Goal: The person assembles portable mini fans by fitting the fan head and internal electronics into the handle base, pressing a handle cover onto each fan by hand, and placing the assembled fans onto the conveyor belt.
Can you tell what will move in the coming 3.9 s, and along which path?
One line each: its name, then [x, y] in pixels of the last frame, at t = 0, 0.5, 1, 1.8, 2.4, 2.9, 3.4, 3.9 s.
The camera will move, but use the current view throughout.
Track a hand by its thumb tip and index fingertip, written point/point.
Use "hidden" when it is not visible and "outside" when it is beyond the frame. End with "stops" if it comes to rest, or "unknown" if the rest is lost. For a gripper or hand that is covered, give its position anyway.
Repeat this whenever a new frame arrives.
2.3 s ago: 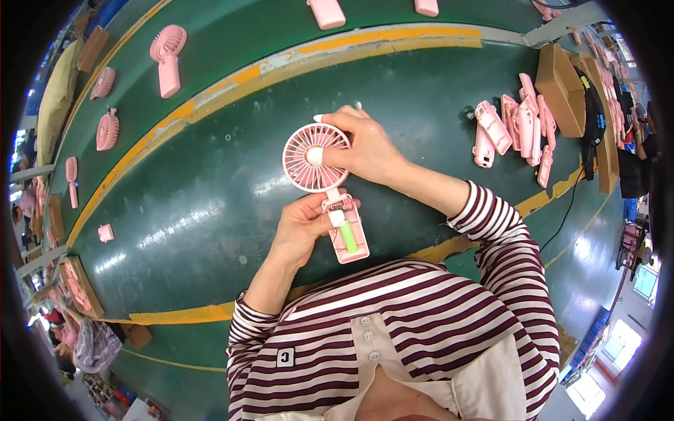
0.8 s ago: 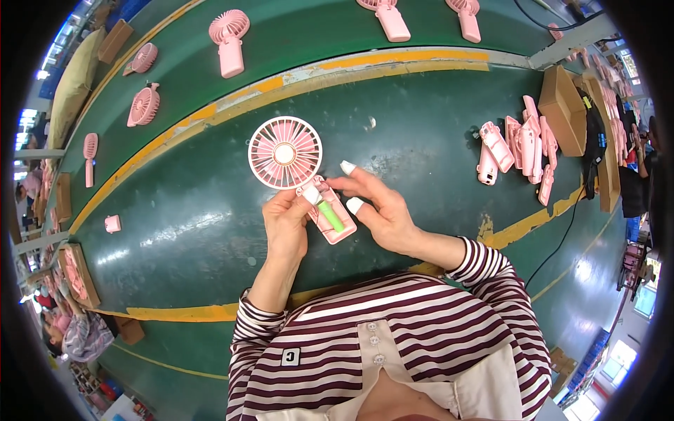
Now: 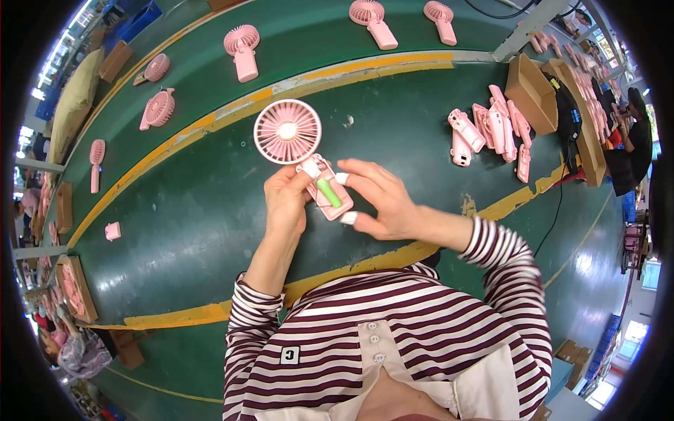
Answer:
pink mini fan: [300, 155] [315, 136] [325, 144] [300, 148] [290, 142] [284, 138] [288, 136] [298, 133]
pink handle cover: [468, 129] [468, 129] [462, 131] [361, 144] [324, 182] [322, 181] [325, 177] [333, 175]
left hand: [314, 170]/[319, 162] [325, 164]/[330, 155] [313, 169]/[320, 165] [317, 175]/[325, 170] [297, 162]/[321, 164] [315, 166]/[329, 167] [321, 165]/[329, 170] [320, 165]/[330, 161]
right hand: [353, 214]/[344, 184] [359, 175]/[364, 161] [468, 142]/[471, 130] [375, 168]/[366, 140] [339, 207]/[335, 169] [334, 204]/[333, 174] [334, 214]/[341, 172] [327, 199]/[332, 192]

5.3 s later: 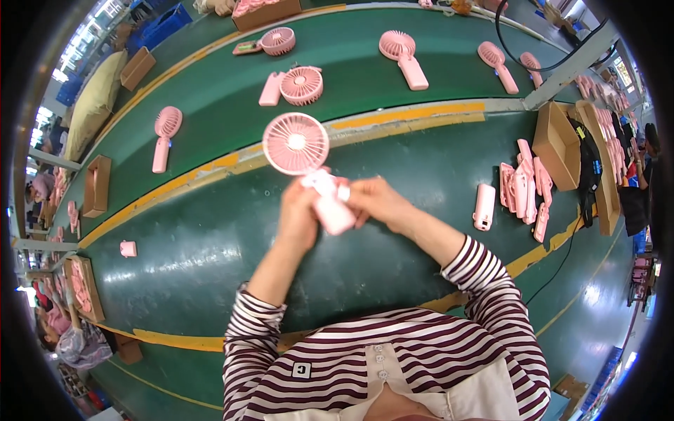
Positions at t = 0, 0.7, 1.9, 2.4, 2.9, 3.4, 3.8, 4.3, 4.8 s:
pink mini fan: [307, 168] [238, 85] [287, 86] stops
pink handle cover: [331, 205] [225, 115] [280, 108] stops
pink round fan head: [301, 85] [317, 80] [383, 187] [383, 192] [363, 213] [361, 206] [320, 190] [340, 202] [365, 216]
pink handle base with battery: [272, 89] [272, 89] [333, 246] [324, 258] [347, 269] [346, 262] [328, 249] [326, 261] [330, 271]
left hand: [315, 185]/[323, 168] [249, 95]/[231, 83] [316, 208]/[347, 216] [328, 230]/[337, 233] [354, 271]/[364, 249] [355, 240]/[360, 236] [327, 221]/[332, 218] [331, 224]/[343, 229] [346, 265]/[361, 254]
right hand: [342, 191]/[340, 200] [315, 90]/[334, 60] [378, 145]/[366, 143] [377, 145]/[364, 145] [343, 195]/[335, 190] [341, 190]/[336, 182] [355, 229]/[346, 213] [366, 250]/[348, 243] [382, 259]/[375, 254]

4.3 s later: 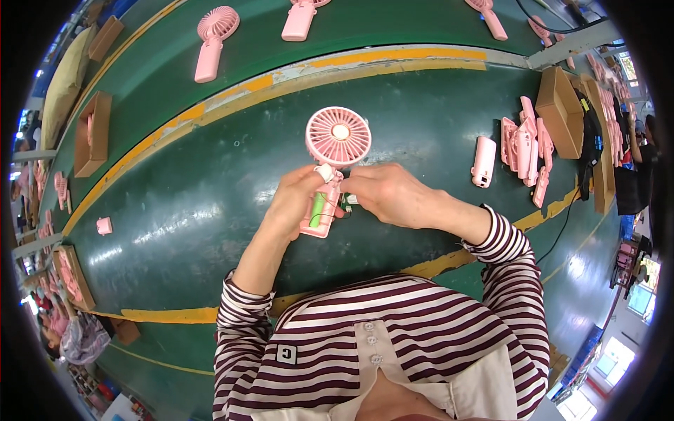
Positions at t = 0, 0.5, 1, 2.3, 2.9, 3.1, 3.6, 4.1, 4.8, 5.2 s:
pink round fan head: [338, 137] [370, 152] [324, 123] [322, 127] [323, 130] [325, 130] [326, 134] [330, 134] [292, 117] [314, 132]
pink handle base with battery: [321, 206] [328, 217] [336, 193] [338, 196] [339, 200] [341, 200] [346, 202] [351, 202] [339, 170] [353, 195]
left hand: [325, 168]/[337, 173] [342, 213]/[358, 201] [326, 181]/[338, 160] [310, 165]/[332, 157] [313, 166]/[334, 160] [313, 169]/[335, 160] [335, 182]/[343, 174] [342, 183]/[348, 175] [325, 154]/[328, 143] [338, 174]/[343, 163]
right hand: [364, 196]/[344, 189] [382, 206]/[374, 200] [354, 184]/[354, 173] [361, 169]/[353, 163] [357, 173]/[352, 164] [359, 175]/[351, 166] [359, 186]/[351, 175] [359, 190]/[356, 178] [353, 198]/[353, 177] [404, 188]/[405, 180]

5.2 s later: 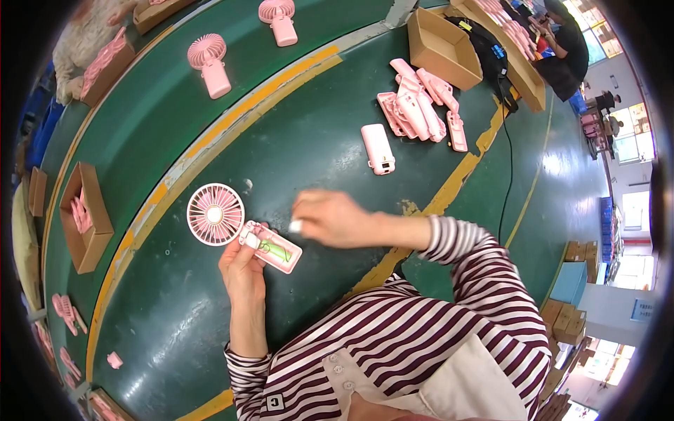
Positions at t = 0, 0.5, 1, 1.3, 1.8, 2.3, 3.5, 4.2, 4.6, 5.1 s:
pink round fan head: [216, 214] [225, 214] [225, 218] [223, 220] [223, 222] [222, 224] [226, 222] [229, 221] [231, 220] [214, 225]
pink handle cover: [378, 149] [334, 165] [319, 188] [273, 206] [264, 219] [267, 215] [270, 259] [272, 256] [274, 255] [266, 258]
left hand: [252, 237]/[253, 225] [256, 241]/[261, 228] [257, 241]/[263, 231] [257, 243]/[260, 230] [259, 246]/[254, 232] [261, 247]/[256, 233] [236, 245]/[258, 234] [259, 245]/[264, 233] [264, 243]/[266, 231] [250, 246]/[252, 232]
right hand: [311, 219]/[307, 213] [357, 176]/[339, 154] [335, 201]/[327, 166] [286, 228]/[275, 186] [282, 242]/[268, 202] [278, 241]/[267, 199] [295, 274]/[280, 242] [291, 270]/[283, 251] [293, 271]/[283, 247] [276, 269]/[276, 240]

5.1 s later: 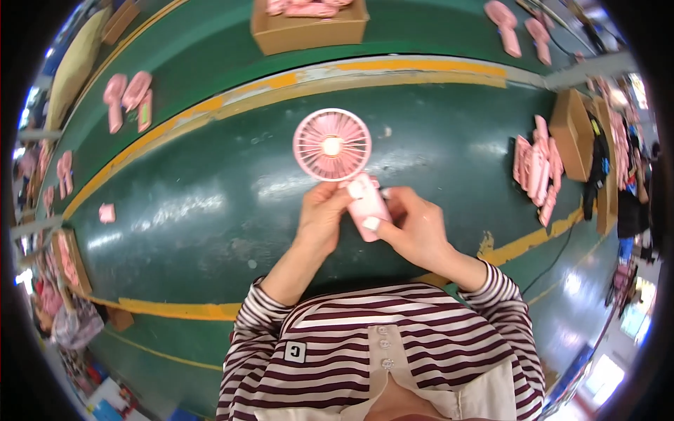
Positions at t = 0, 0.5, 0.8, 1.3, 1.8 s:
pink round fan head: [332, 145] [330, 145] [331, 143] [331, 138] [269, 41]
pink handle base with battery: [368, 209] [368, 210] [369, 208] [368, 199] [295, 102]
pink handle cover: [369, 207] [368, 208] [370, 206] [369, 197] [294, 101]
left hand: [357, 187]/[363, 176] [358, 187]/[366, 174] [359, 185]/[363, 173] [362, 190]/[362, 167] [284, 84]/[282, 73]
right hand: [370, 223]/[384, 197] [357, 217]/[360, 208] [358, 216]/[359, 208] [361, 211]/[358, 200] [328, 160]/[332, 131]

